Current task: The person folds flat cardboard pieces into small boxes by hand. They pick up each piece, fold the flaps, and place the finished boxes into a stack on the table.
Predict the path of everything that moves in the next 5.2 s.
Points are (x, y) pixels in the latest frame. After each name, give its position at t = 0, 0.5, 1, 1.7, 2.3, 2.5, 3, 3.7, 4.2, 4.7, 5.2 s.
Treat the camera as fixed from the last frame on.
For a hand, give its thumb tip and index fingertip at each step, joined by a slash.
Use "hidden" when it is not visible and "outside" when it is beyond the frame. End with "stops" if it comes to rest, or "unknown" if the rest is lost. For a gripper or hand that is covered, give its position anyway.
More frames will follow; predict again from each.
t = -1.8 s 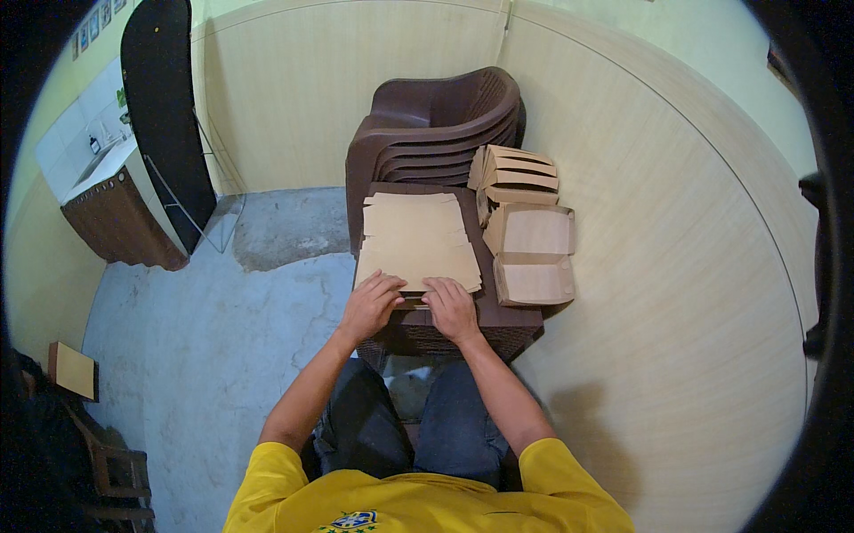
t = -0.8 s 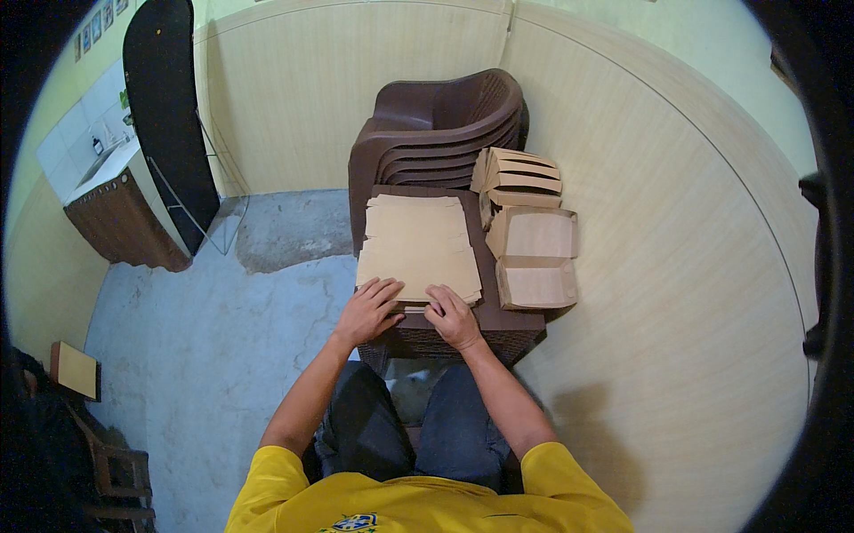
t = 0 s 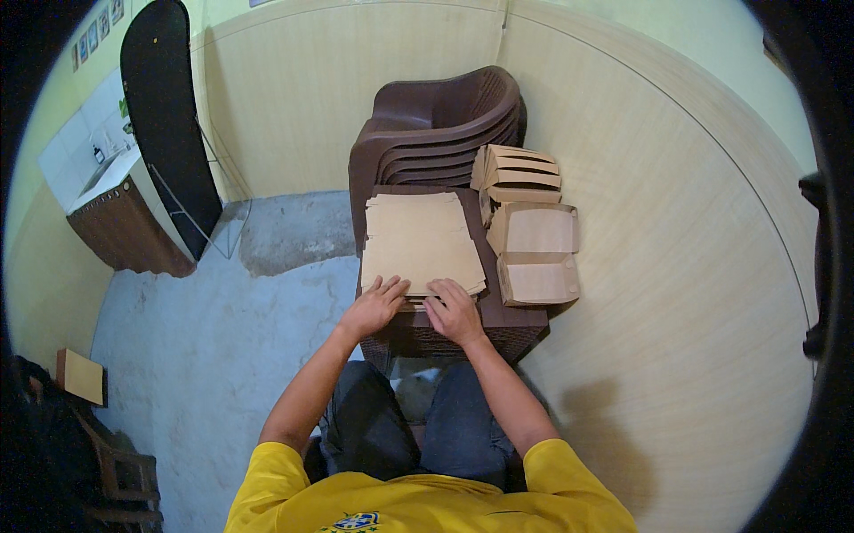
flat brown cardboard box blank: (422, 244) (423, 246) (422, 244) (421, 243) (422, 243) (421, 243) (421, 242) (411, 238) (374, 278) stops
left hand: (399, 306)/(399, 294) (398, 315)/(403, 304) (402, 309)/(399, 299) (401, 301)/(392, 280) (401, 292)/(397, 280) (399, 293)/(397, 283) (403, 293)/(401, 278) (398, 288)/(402, 277) (425, 289)/(419, 271) (417, 282)/(415, 260) (417, 281)/(412, 258)
right hand: (427, 306)/(430, 296) (432, 304)/(436, 301) (436, 299)/(440, 297) (429, 301)/(430, 278) (433, 295)/(438, 277) (433, 296)/(437, 280) (433, 289)/(432, 279) (431, 268)/(450, 252) (427, 270)/(429, 259) (408, 295)/(434, 273) (402, 243)/(431, 231)

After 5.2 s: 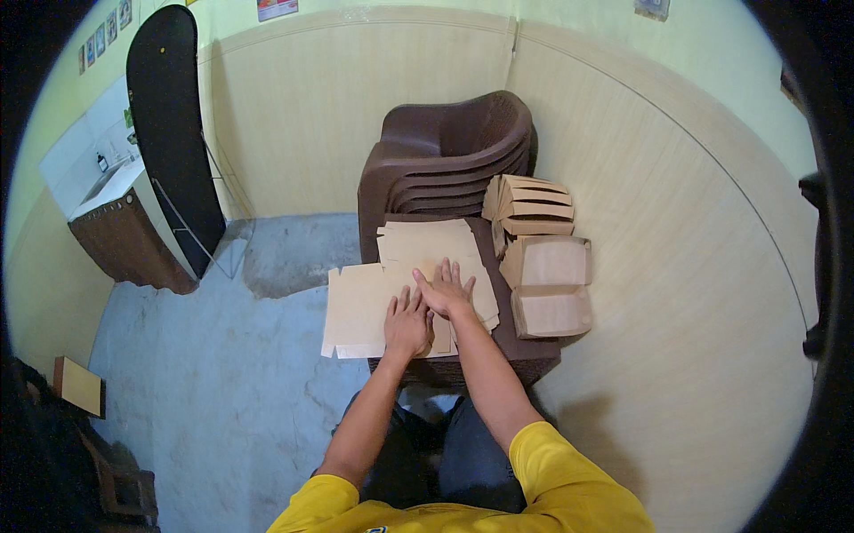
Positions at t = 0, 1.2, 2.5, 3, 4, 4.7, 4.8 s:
flat brown cardboard box blank: (388, 308) (409, 299) (404, 305) (405, 305) (407, 305) (413, 301) (413, 300)
left hand: (430, 312)/(425, 289) (433, 307)/(433, 288) (426, 294)/(426, 274) (424, 298)/(424, 277) (424, 297)/(425, 275) (365, 302)/(368, 296) (367, 305)/(370, 297)
right hand: (415, 274)/(443, 261) (465, 275)/(455, 275) (420, 347)/(445, 316) (419, 276)/(440, 264) (416, 278)/(445, 262) (447, 319)/(440, 304) (456, 312)/(446, 303)

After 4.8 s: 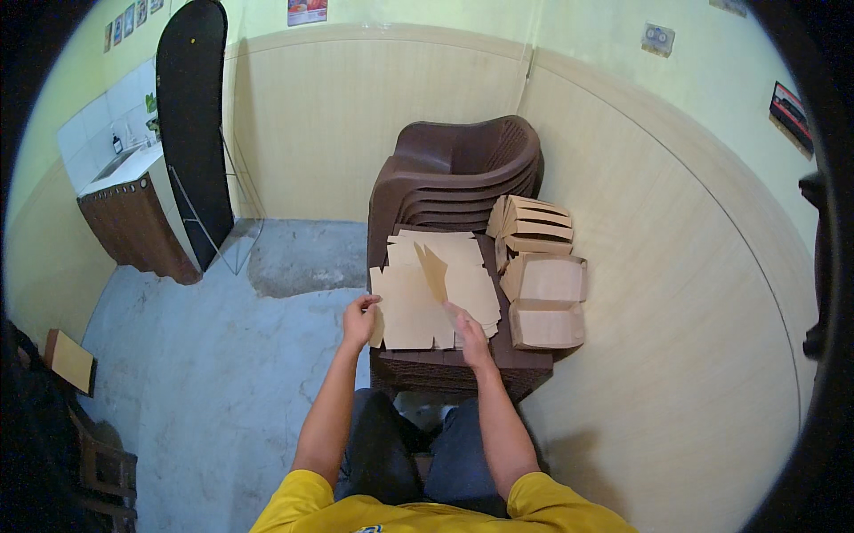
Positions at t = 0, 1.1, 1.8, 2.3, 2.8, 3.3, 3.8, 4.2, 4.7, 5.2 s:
flat brown cardboard box blank: (416, 302) (419, 295) (424, 286) (427, 281) (412, 282) (409, 308) stops
left hand: (371, 304)/(375, 297) (383, 320)/(362, 285) (384, 314)/(392, 300) (404, 304)/(397, 300) (401, 302)/(365, 285) (432, 333)/(423, 308) (434, 315)/(425, 290) unknown
right hand: (457, 315)/(448, 307) (439, 321)/(433, 309) (466, 321)/(444, 310) (457, 300)/(470, 286) (434, 296)/(473, 280) (442, 293)/(459, 289) (422, 347)/(451, 321) (427, 292)/(452, 282) (437, 289)/(449, 278) (425, 342)/(441, 308)

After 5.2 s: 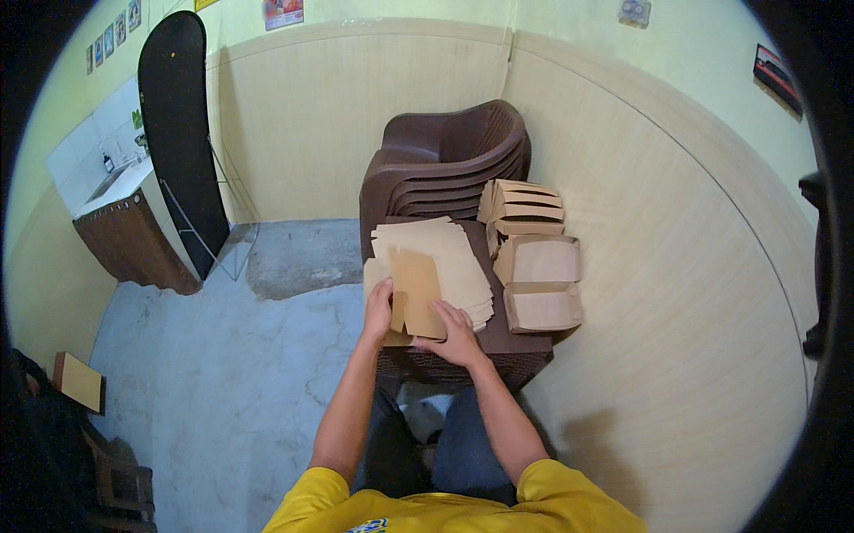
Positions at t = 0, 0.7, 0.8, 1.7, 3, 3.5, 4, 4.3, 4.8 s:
flat brown cardboard box blank: (407, 298) (390, 298) (387, 296) (376, 320) (388, 328) stops
left hand: (392, 283)/(393, 278) (434, 344)/(428, 307) (428, 342)/(422, 318) (418, 307)/(420, 298) (417, 301)/(418, 287) (416, 296)/(410, 276) (425, 314)/(427, 304) stops
right hand: (421, 337)/(436, 301) (444, 347)/(439, 328) (440, 340)/(439, 324) (432, 288)/(447, 281) (425, 300)/(441, 300) (437, 317)/(451, 312) (434, 310)/(439, 305) (429, 317)/(429, 308) (430, 309)/(443, 308)

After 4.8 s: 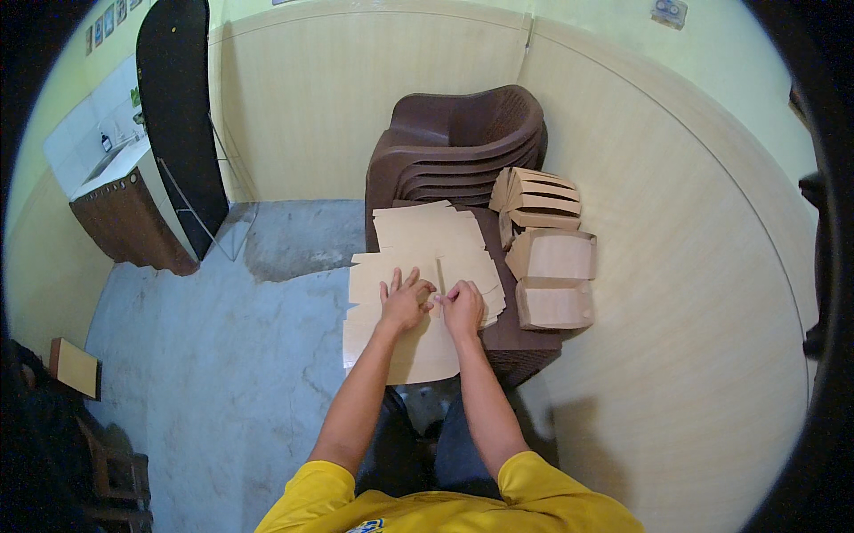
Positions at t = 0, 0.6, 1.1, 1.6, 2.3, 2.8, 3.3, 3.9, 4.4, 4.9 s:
flat brown cardboard box blank: (399, 316) (403, 316) (409, 279) (407, 276) (408, 276) (408, 278) (408, 276) (416, 270) stops
left hand: (431, 308)/(432, 290) (431, 301)/(431, 289) (437, 276)/(430, 261) (440, 289)/(441, 272) (441, 292)/(438, 281) (440, 290)/(436, 277) (450, 296)/(435, 267) (452, 301)/(458, 279) (449, 300)/(449, 286) (454, 304)/(450, 290)
right hand: (438, 299)/(452, 299) (449, 309)/(471, 307) (458, 295)/(466, 287) (449, 302)/(453, 283) (449, 316)/(466, 289) (437, 298)/(457, 263) (468, 316)/(483, 300) (465, 307)/(476, 291) (455, 315)/(464, 298) (460, 310)/(471, 307)

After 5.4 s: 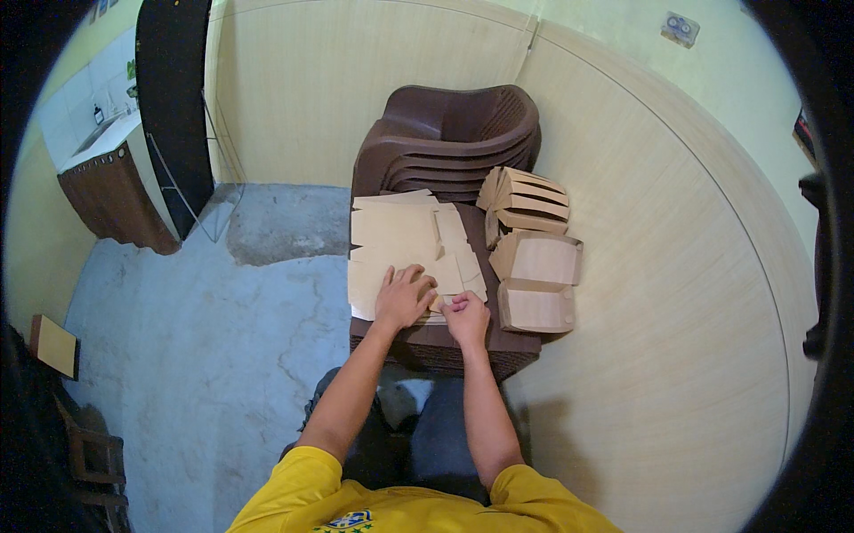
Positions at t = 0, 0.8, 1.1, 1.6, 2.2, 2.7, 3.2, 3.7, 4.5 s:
flat brown cardboard box blank: (396, 263) (397, 261) (396, 262) (383, 271) (365, 282) (356, 288) stops
left hand: (434, 294)/(432, 283) (439, 301)/(432, 284) (439, 303)/(431, 285) (423, 291)/(422, 280) (421, 335)/(410, 302) (418, 307)/(412, 294) (412, 297)/(412, 292) (414, 300)/(418, 292) (409, 293)/(417, 282)
right hand: (442, 307)/(454, 303) (449, 307)/(467, 302) (442, 297)/(462, 299) (440, 332)/(437, 298) (433, 325)/(427, 300) (427, 322)/(424, 307) (426, 290)/(425, 288) (418, 301)/(430, 283) (430, 315)/(419, 291)

